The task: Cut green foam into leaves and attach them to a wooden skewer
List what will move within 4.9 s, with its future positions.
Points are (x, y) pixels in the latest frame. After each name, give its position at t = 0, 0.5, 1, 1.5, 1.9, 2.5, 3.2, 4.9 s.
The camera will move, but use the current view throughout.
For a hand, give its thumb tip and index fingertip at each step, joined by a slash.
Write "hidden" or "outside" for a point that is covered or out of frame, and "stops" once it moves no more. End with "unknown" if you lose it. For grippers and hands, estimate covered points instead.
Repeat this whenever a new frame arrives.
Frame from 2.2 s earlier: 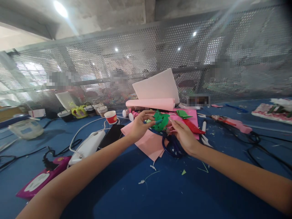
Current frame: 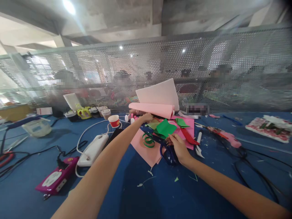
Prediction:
blue-handled scissors: (166, 150) (166, 150) (165, 146) (164, 144) (177, 146) (178, 136) (179, 138) (177, 141)
wooden skewer: hidden hidden hidden hidden hidden (149, 118) (136, 113) hidden
green foam sheet: (166, 128) (166, 128) (166, 128) (166, 128) (169, 128) (162, 136) stops
right hand: (168, 134)/(168, 139) (168, 133)/(168, 139) (168, 149)/(172, 146) (171, 158)/(176, 151) (175, 150)/(177, 153) (177, 143)/(176, 139) (180, 143)/(184, 144) (177, 146)/(181, 145)

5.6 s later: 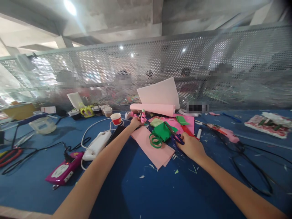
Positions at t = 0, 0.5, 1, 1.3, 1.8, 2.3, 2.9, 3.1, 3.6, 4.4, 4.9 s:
blue-handled scissors: (177, 137) (177, 137) (177, 138) (177, 137) (178, 146) stops
wooden skewer: hidden hidden hidden hidden (144, 113) (142, 116) (139, 115) (138, 115) (140, 115) (172, 133) (183, 123)
right hand: (177, 140)/(180, 140) (177, 141)/(181, 140) (178, 142)/(181, 141) (178, 141)/(181, 140) (180, 134)/(184, 138) (161, 123)/(167, 128) (151, 112)/(154, 114) (148, 110)/(151, 112) (145, 114)/(148, 114) (168, 125)/(169, 133) (183, 130)/(184, 136)

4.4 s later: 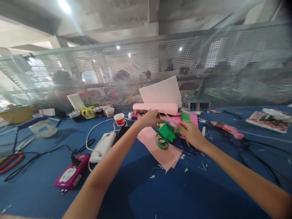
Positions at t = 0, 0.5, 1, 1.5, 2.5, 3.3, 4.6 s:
curled green strip: (162, 142) (161, 136) (170, 117) (174, 123) (171, 132) (171, 127) (173, 123)
wooden skewer: (180, 131) (190, 121) (180, 131) (189, 120) (192, 125) (193, 124) (190, 123)
left hand: (166, 123)/(163, 122) (159, 140)/(161, 140) (169, 118)/(165, 117) (172, 128)/(169, 123) (170, 142)/(177, 128) (167, 125)/(169, 120) (169, 117)/(171, 120)
right hand: (176, 123)/(176, 131) (191, 128)/(191, 134) (186, 134)/(184, 140) (188, 132)/(187, 138) (190, 130)/(189, 134) (190, 130)/(189, 132) (188, 130)/(187, 135)

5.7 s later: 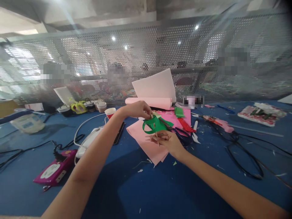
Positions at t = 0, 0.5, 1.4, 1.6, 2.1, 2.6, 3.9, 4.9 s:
curled green strip: (150, 125) (142, 126) (143, 126) (144, 126) (145, 127) (145, 127) (147, 129) (146, 125)
wooden skewer: (157, 138) (151, 140) (151, 140) (150, 138) (150, 137) (150, 137) (151, 134) (157, 134)
left hand: (149, 118)/(150, 120) (143, 121)/(142, 122) (143, 121)/(142, 122) (143, 121)/(142, 121) (145, 122)/(144, 123) (144, 122)/(144, 124) (146, 124)/(148, 125) unknown
right hand: (153, 137)/(155, 138) (145, 140)/(151, 140) (146, 140)/(149, 140) (147, 140)/(149, 136) (150, 132)/(155, 119) (152, 131)/(155, 124) (153, 136)/(154, 133) (152, 140)/(154, 137)

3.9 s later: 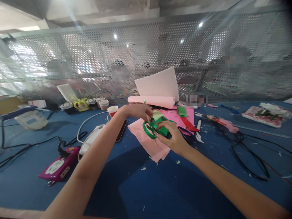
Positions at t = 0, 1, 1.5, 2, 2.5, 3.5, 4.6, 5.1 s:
blue-handled scissors: (183, 136) (183, 136) (183, 136) (183, 136) (183, 136) hidden (188, 122) (188, 124)
curled green strip: (152, 127) (150, 122) stops
wooden skewer: (154, 132) (160, 132) (168, 119) (171, 116) (170, 117) (163, 116) (160, 114) (164, 117)
right hand: (157, 134)/(158, 131) (155, 139)/(157, 135) (169, 121)/(164, 127) (173, 118)/(170, 123) (176, 117)/(173, 123) unknown

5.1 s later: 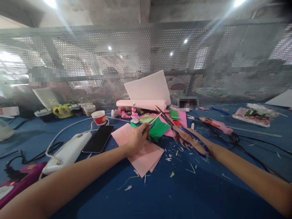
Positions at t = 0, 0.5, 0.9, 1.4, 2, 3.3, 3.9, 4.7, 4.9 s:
blue-handled scissors: (180, 128) (180, 130) (180, 132) (180, 132) (182, 136) stops
wooden skewer: (154, 120) (157, 123) (158, 123) (159, 124) (160, 127) (166, 118) stops
left hand: (149, 127)/(152, 127) (151, 130)/(155, 127) (151, 130)/(155, 127) (152, 132)/(156, 128) (153, 135)/(157, 129) (156, 124)/(159, 117) (151, 122)/(159, 120) (152, 123)/(158, 120) (152, 123)/(158, 123)

